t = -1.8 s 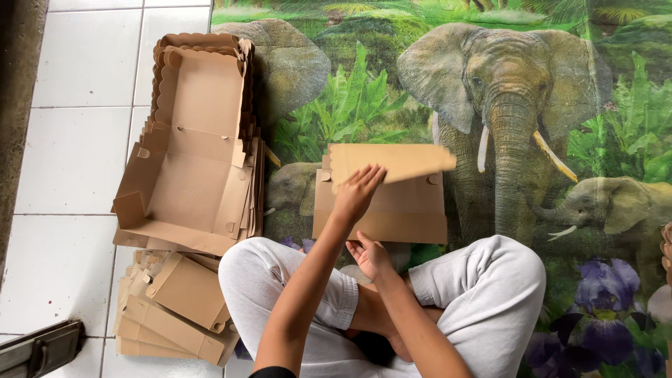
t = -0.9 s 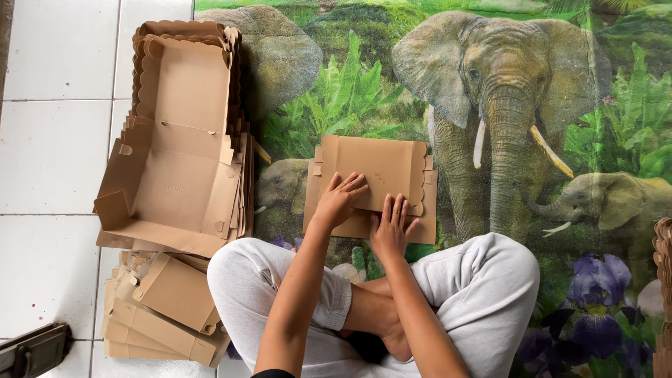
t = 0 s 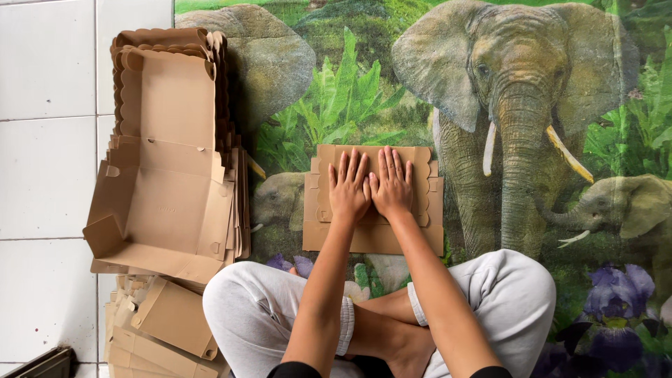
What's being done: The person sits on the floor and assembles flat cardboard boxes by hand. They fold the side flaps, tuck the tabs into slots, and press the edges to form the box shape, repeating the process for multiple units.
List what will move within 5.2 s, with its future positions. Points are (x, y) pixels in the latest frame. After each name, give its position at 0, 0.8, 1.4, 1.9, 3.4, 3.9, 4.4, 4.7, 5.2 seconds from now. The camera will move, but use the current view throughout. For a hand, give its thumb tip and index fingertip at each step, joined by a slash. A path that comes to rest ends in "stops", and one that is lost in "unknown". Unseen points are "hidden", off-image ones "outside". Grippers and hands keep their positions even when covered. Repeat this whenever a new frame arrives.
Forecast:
brown cardboard box with scalloped lid: (374, 198) (374, 200) (373, 202) (373, 201) (375, 207) (374, 204) (374, 168) (375, 170) (374, 145)
left hand: (367, 179)/(365, 155) (372, 167)/(371, 144) (354, 194)/(342, 172) (360, 210)/(352, 187) (367, 222)/(351, 198) (376, 247)/(364, 230) (372, 219)/(368, 185) (341, 238)/(345, 223) (347, 253)/(326, 231)
right hand: (371, 175)/(381, 151) (380, 170)/(383, 146) (378, 198)/(402, 178) (361, 194)/(373, 168) (363, 265)/(380, 235) (379, 268)/(377, 241) (378, 261)/(382, 232) (408, 253)/(417, 224) (414, 246)/(416, 237)

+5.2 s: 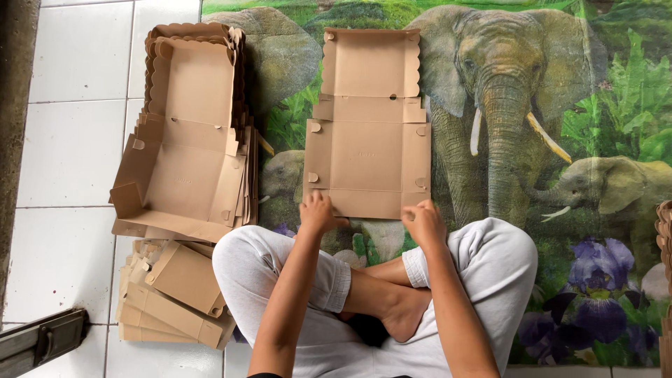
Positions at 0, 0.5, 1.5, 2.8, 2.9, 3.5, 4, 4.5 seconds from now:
brown cardboard box with scalloped lid: (370, 125) (370, 128) (369, 128) (362, 151) stops
left hand: (345, 224)/(326, 204) (317, 208)/(308, 200) (345, 200)/(334, 188) (315, 211)/(309, 211) (320, 205)/(305, 194) (400, 223)/(398, 220) (392, 220)/(392, 223) (390, 218)/(390, 224)
right hand: (405, 217)/(408, 210) (409, 214)/(425, 201) (414, 192)/(413, 203) (402, 220)/(408, 215) (401, 220)/(408, 208) (398, 221)/(399, 214) (403, 225)/(403, 225) (405, 221)/(404, 227)

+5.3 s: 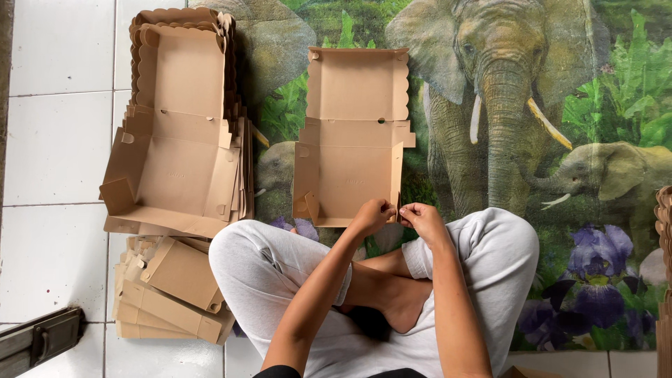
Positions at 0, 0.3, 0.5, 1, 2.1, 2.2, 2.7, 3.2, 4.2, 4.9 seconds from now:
brown cardboard box with scalloped lid: (355, 138) (355, 137) (354, 137) (355, 136) (365, 131) (365, 131) (366, 131) (365, 130) (367, 146) (369, 149)
left hand: (394, 211)/(391, 211) (386, 205)/(383, 204) (323, 188)/(323, 171) (311, 211)/(302, 210) (331, 206)/(329, 208) (331, 205)/(329, 207) (335, 201)/(330, 202) (330, 200)/(325, 185) (321, 159)/(306, 150) (328, 147)/(328, 147)
right hand: (402, 209)/(401, 208) (407, 203)/(412, 198) (386, 204)/(387, 202) (320, 211)/(324, 215) (336, 208)/(337, 206) (336, 207)/(336, 206) (335, 205)/(336, 204) (338, 203)/(338, 202) (409, 162)/(431, 148) (408, 159)/(407, 151)

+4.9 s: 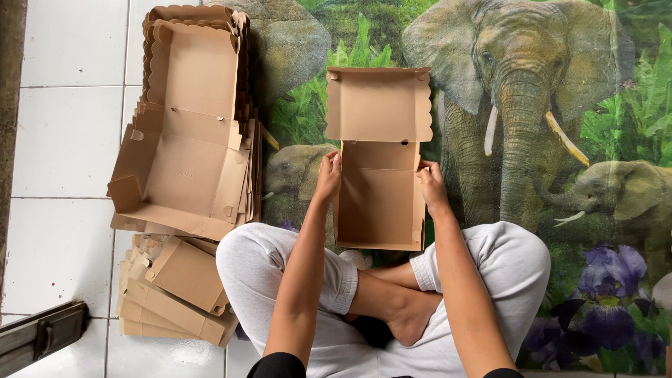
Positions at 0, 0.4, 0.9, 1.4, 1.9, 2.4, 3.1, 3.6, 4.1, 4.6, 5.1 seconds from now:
brown cardboard box with scalloped lid: (379, 159) (380, 173) stops
left hand: (338, 155)/(338, 154) (342, 157)/(341, 164) (404, 194)/(399, 187) (418, 184)/(413, 187) (413, 182)/(410, 188) (410, 182)/(411, 188) (414, 183)/(411, 186) (414, 183)/(412, 186) (415, 184)/(409, 184) (416, 184)/(414, 190) (393, 203)/(392, 204)
right hand: (419, 171)/(418, 163) (419, 166)/(418, 176) (416, 171)/(415, 181) (413, 178)/(419, 175) (422, 185)/(420, 190) (419, 185)/(418, 191) (423, 187)/(422, 193) (423, 186)/(421, 192) (418, 187)/(416, 190) (423, 186)/(420, 186) (427, 193)/(427, 187)

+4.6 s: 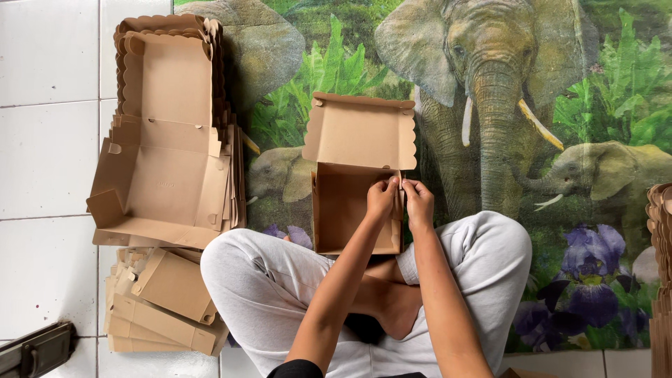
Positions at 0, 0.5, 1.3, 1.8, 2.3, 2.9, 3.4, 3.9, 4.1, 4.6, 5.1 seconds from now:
left hand: (398, 178)/(397, 184) (377, 199)/(376, 200) (310, 181)/(311, 184) (312, 182)/(312, 186) (318, 180)/(319, 183) (319, 174)/(314, 181) (319, 184)/(317, 183) (302, 155)/(305, 162) (303, 151)/(312, 151) (322, 148)/(322, 146) (325, 147)/(326, 151)
right hand: (404, 180)/(402, 180) (408, 186)/(407, 180) (321, 182)/(322, 180) (323, 182)/(324, 179) (326, 178)/(325, 177) (325, 178)/(325, 177) (328, 184)/(333, 179) (427, 161)/(419, 160) (409, 157)/(404, 159) (409, 149)/(401, 147) (404, 146)/(406, 154)

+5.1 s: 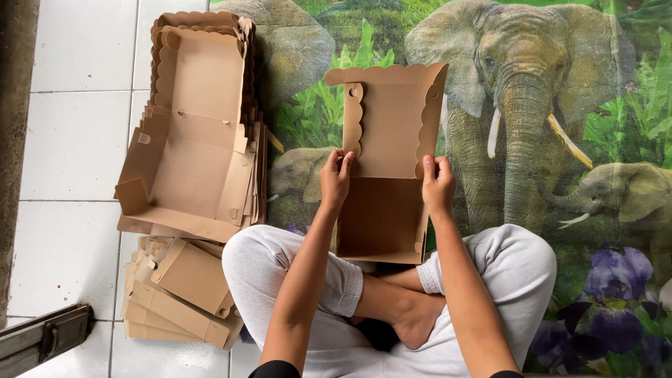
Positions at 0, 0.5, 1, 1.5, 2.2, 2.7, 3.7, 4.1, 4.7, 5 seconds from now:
brown cardboard box with scalloped lid: (386, 170) (389, 171) (379, 180) (379, 177) (396, 201) (392, 296) (393, 280) (394, 283) (404, 296) (405, 309)
left hand: (350, 154)/(350, 157) (346, 150)/(349, 156) (349, 185)/(337, 167) (338, 195)/(334, 183) (346, 252)/(343, 218) (337, 357)/(335, 310) (335, 190)/(334, 175) (340, 190)/(346, 174) (443, 238)/(451, 230) (507, 243)/(497, 242)
right hand: (430, 157)/(430, 164) (440, 126)/(438, 139) (417, 183)/(422, 170) (415, 197)/(427, 188) (441, 270)/(443, 247) (448, 212)/(442, 210) (455, 193)/(454, 176) (462, 196)/(460, 181) (505, 232)/(506, 217) (514, 245)/(520, 230)

